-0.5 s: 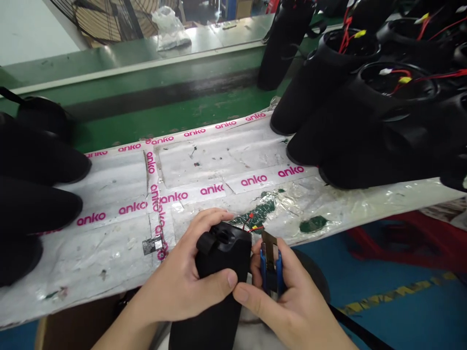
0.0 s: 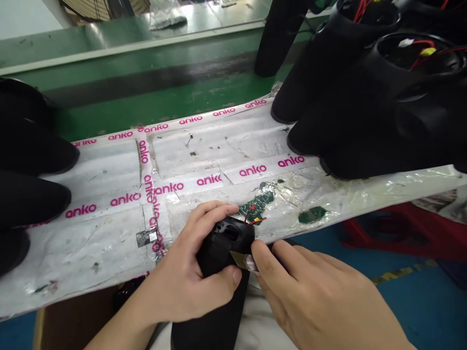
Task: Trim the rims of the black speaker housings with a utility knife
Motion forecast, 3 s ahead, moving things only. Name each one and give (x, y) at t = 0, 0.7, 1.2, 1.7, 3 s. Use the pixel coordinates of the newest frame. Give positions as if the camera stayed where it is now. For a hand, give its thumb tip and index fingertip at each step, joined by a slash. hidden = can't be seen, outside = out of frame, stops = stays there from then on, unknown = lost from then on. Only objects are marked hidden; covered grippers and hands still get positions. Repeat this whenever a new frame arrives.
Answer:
black speaker housing: (215, 287) (221, 284) (234, 306) (230, 303) (234, 286)
blue utility knife: (257, 266) (260, 260) (277, 277) (348, 293) (280, 249)
left hand: (231, 263)/(243, 209) (237, 263)/(253, 219) (247, 260)/(262, 227) (240, 253)/(242, 220) (181, 214)/(191, 209)
right hand: (275, 266)/(253, 249) (291, 267)/(262, 254) (310, 299)/(286, 291) (310, 287)/(302, 265) (251, 240)/(253, 224)

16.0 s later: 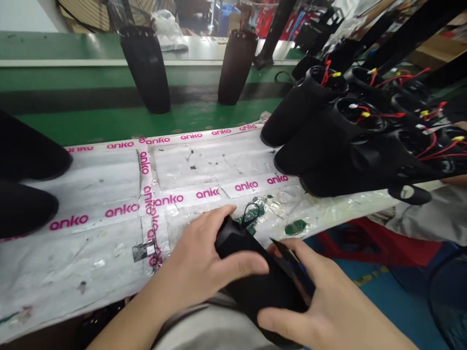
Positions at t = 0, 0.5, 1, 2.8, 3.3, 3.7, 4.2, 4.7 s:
black speaker housing: (259, 279) (264, 256) (247, 263) (249, 259) (251, 259) (250, 258) (250, 259) (252, 256)
blue utility knife: (293, 269) (301, 249) hidden hidden (265, 259) (279, 260) (279, 249) (282, 252)
left hand: (255, 252)/(234, 207) (273, 268)/(247, 207) (249, 278)/(263, 239) (246, 283)/(262, 243) (250, 278)/(264, 234) (253, 265)/(258, 243) (254, 268)/(256, 244) (251, 267)/(260, 246)
right hand: (263, 301)/(264, 254) (277, 272)/(266, 237) unknown

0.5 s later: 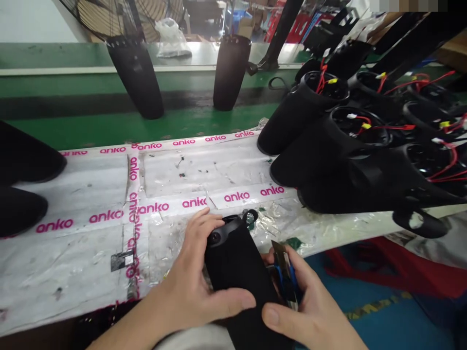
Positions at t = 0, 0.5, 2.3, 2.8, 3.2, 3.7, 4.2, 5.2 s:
black speaker housing: (241, 280) (219, 287) (224, 280) (227, 280) (226, 280) (225, 281) (227, 278) (220, 283)
blue utility knife: (285, 275) hidden hidden (246, 282) (256, 286) (257, 274) (262, 277) (275, 281)
left hand: (248, 296)/(226, 224) (222, 304)/(237, 262) (220, 308)/(239, 265) (225, 301)/(243, 255) (229, 288)/(235, 264) (230, 291)/(233, 265) (226, 290)/(236, 268) (228, 283)/(229, 262)

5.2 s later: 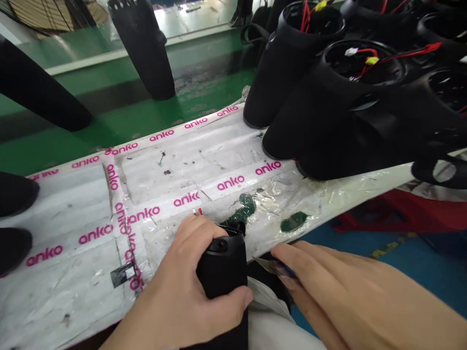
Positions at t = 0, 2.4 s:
blue utility knife: (283, 269) (272, 265)
right hand: (315, 271)/(280, 255) (289, 267)/(257, 262)

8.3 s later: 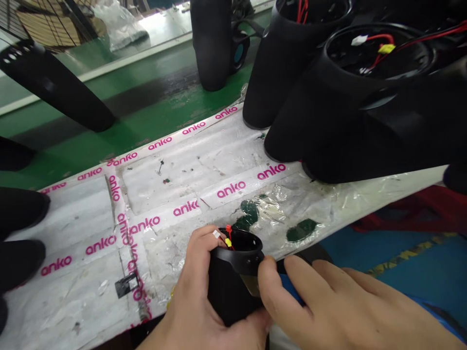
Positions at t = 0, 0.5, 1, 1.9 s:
black speaker housing: (235, 290) (238, 292) (226, 292) (228, 283)
blue utility knife: hidden (273, 265) (282, 278) (263, 270)
left hand: (264, 301)/(231, 242) (256, 297)/(235, 245) (232, 292)/(206, 228) (238, 301)/(218, 234)

